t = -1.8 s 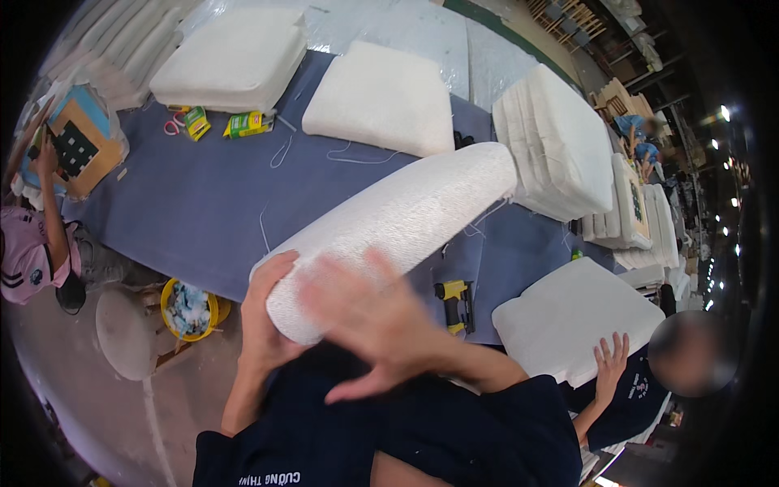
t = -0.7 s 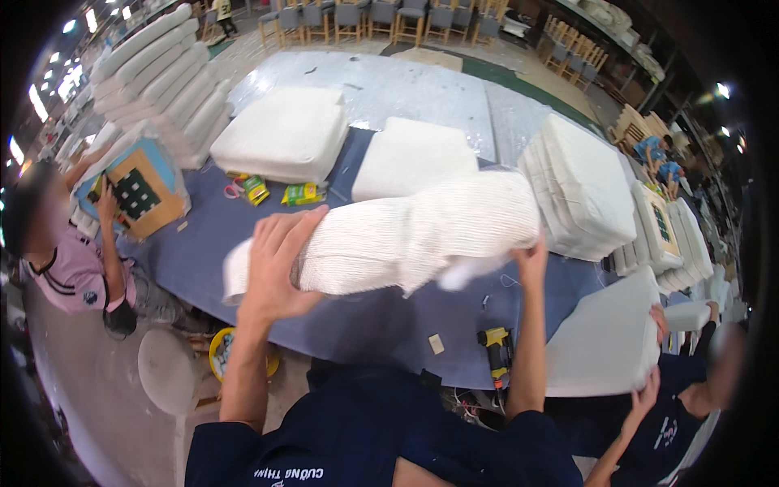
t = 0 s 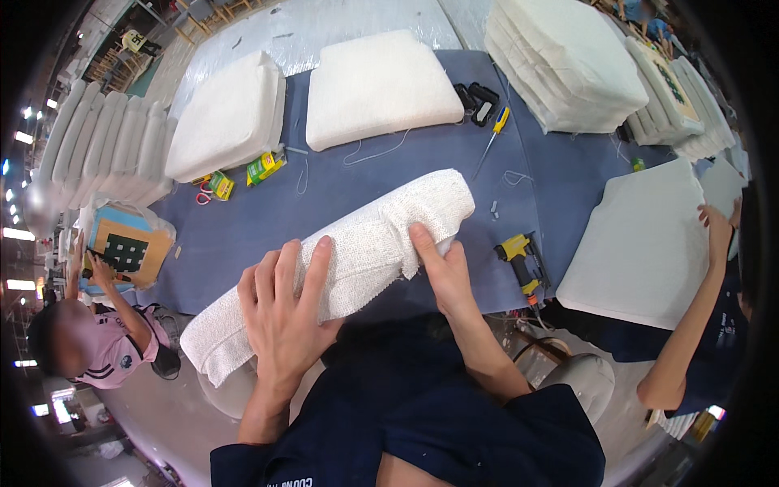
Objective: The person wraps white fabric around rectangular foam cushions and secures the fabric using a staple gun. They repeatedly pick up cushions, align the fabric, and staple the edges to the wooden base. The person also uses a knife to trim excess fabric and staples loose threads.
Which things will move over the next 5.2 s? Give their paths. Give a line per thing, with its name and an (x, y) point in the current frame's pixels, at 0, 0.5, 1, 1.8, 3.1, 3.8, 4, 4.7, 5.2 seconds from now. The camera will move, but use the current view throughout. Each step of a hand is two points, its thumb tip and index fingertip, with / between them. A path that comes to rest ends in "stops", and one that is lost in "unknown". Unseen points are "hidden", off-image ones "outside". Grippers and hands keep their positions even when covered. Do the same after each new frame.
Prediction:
white fabric-covered seat cushion with wooden base: (338, 265) (311, 220) (309, 202) (325, 200) (327, 210) (306, 188) (301, 186) (294, 204) (296, 206)
yellow and black staple gun: (521, 259) (521, 259) (521, 259) (521, 259) (521, 259) (516, 256) (513, 247) (408, 199) (409, 207)
small beige rectangular card: (451, 274) (451, 274) (451, 274) hidden (379, 178) (460, 240) stops
left hand: (328, 311)/(323, 243) (339, 235)/(361, 176) (346, 203)/(359, 177) (369, 196)/(349, 139) (371, 220)/(342, 147) (361, 141)/(367, 102) (358, 143)/(380, 107) (359, 165)/(388, 124) (360, 172)/(388, 130)
right hand: (417, 226)/(404, 227) (382, 204)/(375, 222) (371, 184)/(357, 200) (411, 257)/(425, 243) (390, 200)/(380, 155) (505, 268)/(524, 240) (508, 259)/(527, 233) (389, 216)/(399, 171) (387, 224)/(399, 174)

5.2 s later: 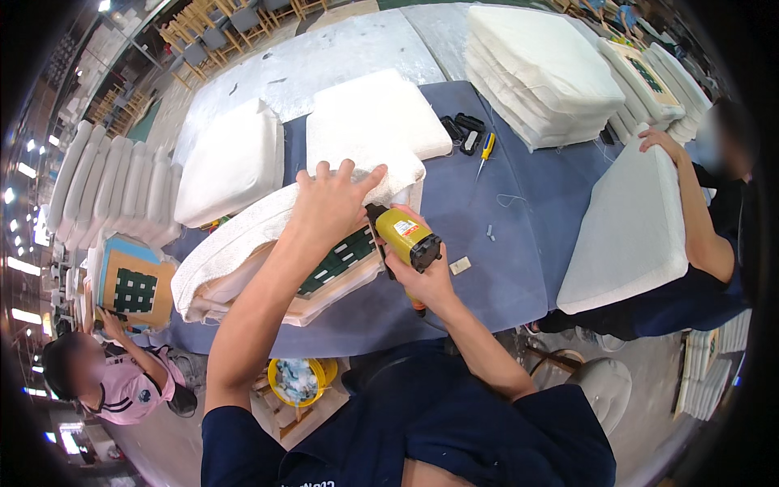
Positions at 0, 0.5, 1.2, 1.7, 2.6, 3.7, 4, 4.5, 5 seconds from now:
white fabric-covered seat cushion with wooden base: (304, 246) (326, 261) (386, 290) (379, 259) (292, 258) (297, 234) stops
yellow and black staple gun: (404, 239) (450, 274) (474, 271) (474, 271) (474, 271) (434, 205) (391, 172) (374, 171) (357, 186)
left hand: (359, 211)/(381, 171) (295, 293)/(301, 203) (396, 374)/(385, 297) (378, 361)/(361, 278) (314, 203)/(332, 129) (310, 211)/(345, 139) (308, 211)/(345, 138) (307, 209)/(345, 136) (301, 207)/(343, 134)
right hand: (387, 256)/(394, 209) (445, 285)/(453, 253) (476, 211)/(449, 216) (461, 203)/(431, 204) (348, 130)/(335, 148) (416, 230)/(422, 210) (381, 195)/(383, 175) (364, 197)/(367, 176) (346, 214)/(353, 190)

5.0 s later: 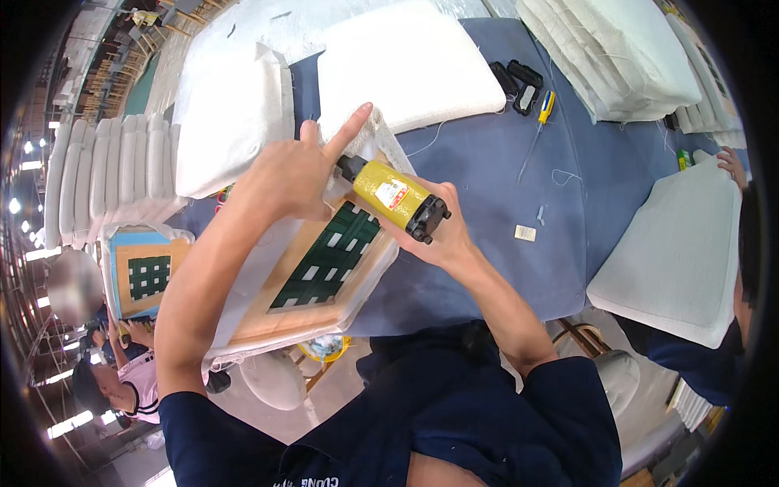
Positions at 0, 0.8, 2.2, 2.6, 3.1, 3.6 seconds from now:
white fabric-covered seat cushion with wooden base: (310, 253) (309, 295) (299, 272) (298, 283) (300, 293) (304, 299)
yellow and black staple gun: (393, 197) (492, 268) (495, 320) (490, 275) (454, 258) (371, 278)
left hand: (316, 211)/(368, 107) (318, 356)/(263, 264) (335, 223)/(314, 157) (321, 189)/(293, 142) (323, 206)/(297, 150) (326, 234)/(299, 165)
right hand: (377, 225)/(385, 186) (477, 281)/(489, 260) (350, 216)/(353, 243) (491, 282)/(500, 250) (438, 270)/(438, 250) (365, 259)/(366, 239)

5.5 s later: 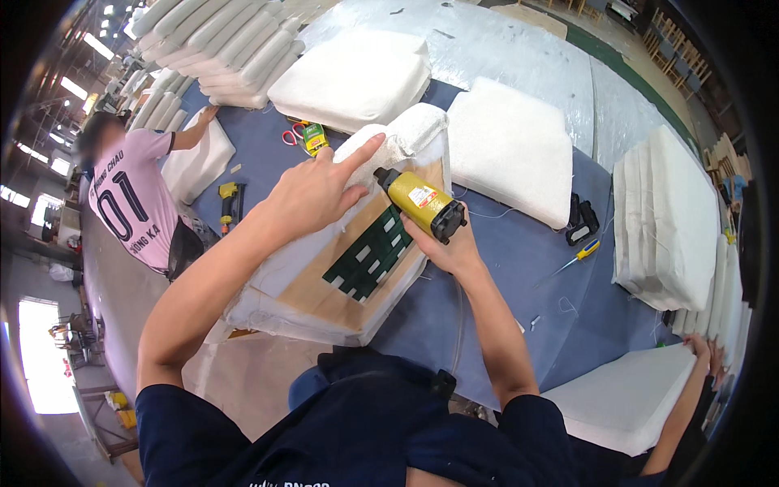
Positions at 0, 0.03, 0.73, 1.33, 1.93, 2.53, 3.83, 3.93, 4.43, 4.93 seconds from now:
white fabric-covered seat cushion with wooden base: (347, 237) (345, 238) (339, 248) (329, 240) (326, 241) (430, 245) (364, 268) (356, 271) (359, 256) (366, 255)
yellow and black staple gun: (420, 202) (418, 201) (408, 238) (364, 261) (378, 229) (429, 303) (391, 351) (388, 351) (374, 316) (401, 289)
left hand: (359, 193)/(380, 137) (358, 193)/(379, 137) (360, 210)/(375, 144) (319, 185)/(325, 144) (322, 216)/(336, 153) (340, 245)/(354, 183) (330, 227)/(363, 196) (326, 226)/(355, 187) (326, 244)/(359, 197) (323, 253)/(363, 204)
right hand: (400, 224)/(406, 216) (400, 224)/(406, 216) (390, 258)/(394, 239) (353, 276)/(360, 253) (360, 250)/(367, 236) (391, 302)/(409, 281) (375, 339)/(384, 320) (373, 338)/(380, 320) (362, 317)/(369, 297) (376, 311)/(396, 278)

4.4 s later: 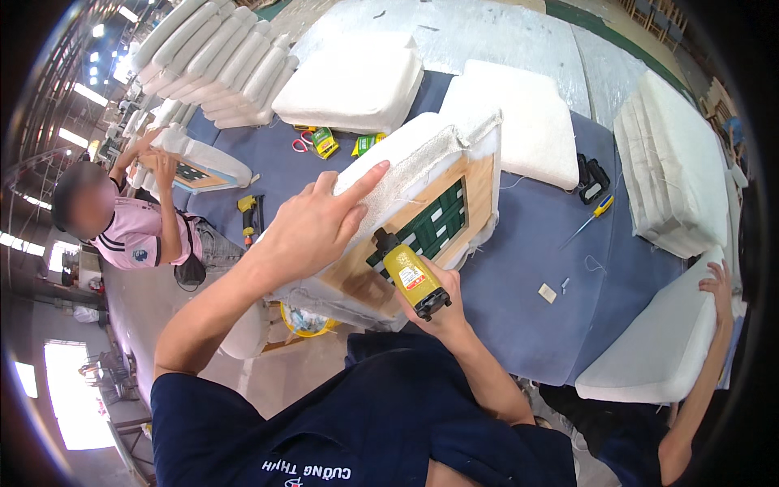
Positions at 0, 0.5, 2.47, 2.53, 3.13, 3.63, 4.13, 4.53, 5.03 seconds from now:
white fabric-covered seat cushion with wooden base: (389, 219) (396, 217) (373, 235) (375, 235) (389, 248) (398, 242) (483, 255) (514, 255) (554, 241)
yellow and black staple gun: (411, 276) (433, 241) (427, 275) (428, 279) (436, 278) (423, 305) (516, 306) (545, 341) (545, 341)
left hand: (356, 211)/(381, 165) (354, 223)/(386, 169) (336, 264)/(333, 203) (338, 266)/(336, 203) (352, 293)/(352, 220) (356, 303)/(358, 219) (453, 377)/(442, 270) (469, 369)/(467, 260) (497, 287)/(474, 213)
right hand: (398, 288)/(403, 266) (412, 276)/(427, 240) (408, 305)/(409, 266) (405, 307)/(403, 266) (417, 299)/(414, 277) (416, 333)/(412, 299) (506, 318)/(516, 306) (501, 302)/(509, 250) (493, 268)/(548, 221)

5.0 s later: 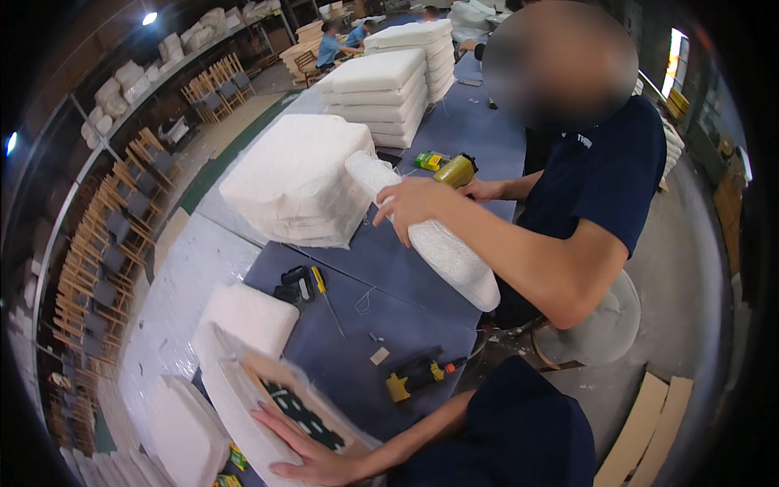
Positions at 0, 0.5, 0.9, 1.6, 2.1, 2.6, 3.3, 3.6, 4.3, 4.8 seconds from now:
white fabric-covered seat cushion with wooden base: (274, 408) (262, 419) (249, 431) (253, 432) (251, 435) (252, 437) (250, 437) (247, 440) (293, 402) (299, 390)
yellow and black staple gun: (413, 379) (413, 379) (406, 380) (309, 457) (309, 459) (294, 459) (299, 448) (301, 440) (396, 378) (396, 378)
left hand: (275, 470)/(252, 449) (313, 461)/outside (284, 473)/(224, 457) (220, 467)/(215, 446) (253, 482)/(222, 455) (263, 485)/(225, 458) outside/(228, 458) outside/(229, 460) (382, 464)/(322, 451) (373, 462)/(311, 458)
right hand: (272, 462)/(258, 410) (295, 417)/(275, 384) (421, 387)/(407, 366) (327, 467)/(310, 456) (324, 465)/(310, 456) (306, 469)/(294, 461) (321, 468)/(293, 447) (319, 455)/(298, 439) (355, 381)/(333, 364) (264, 304)/(255, 298)

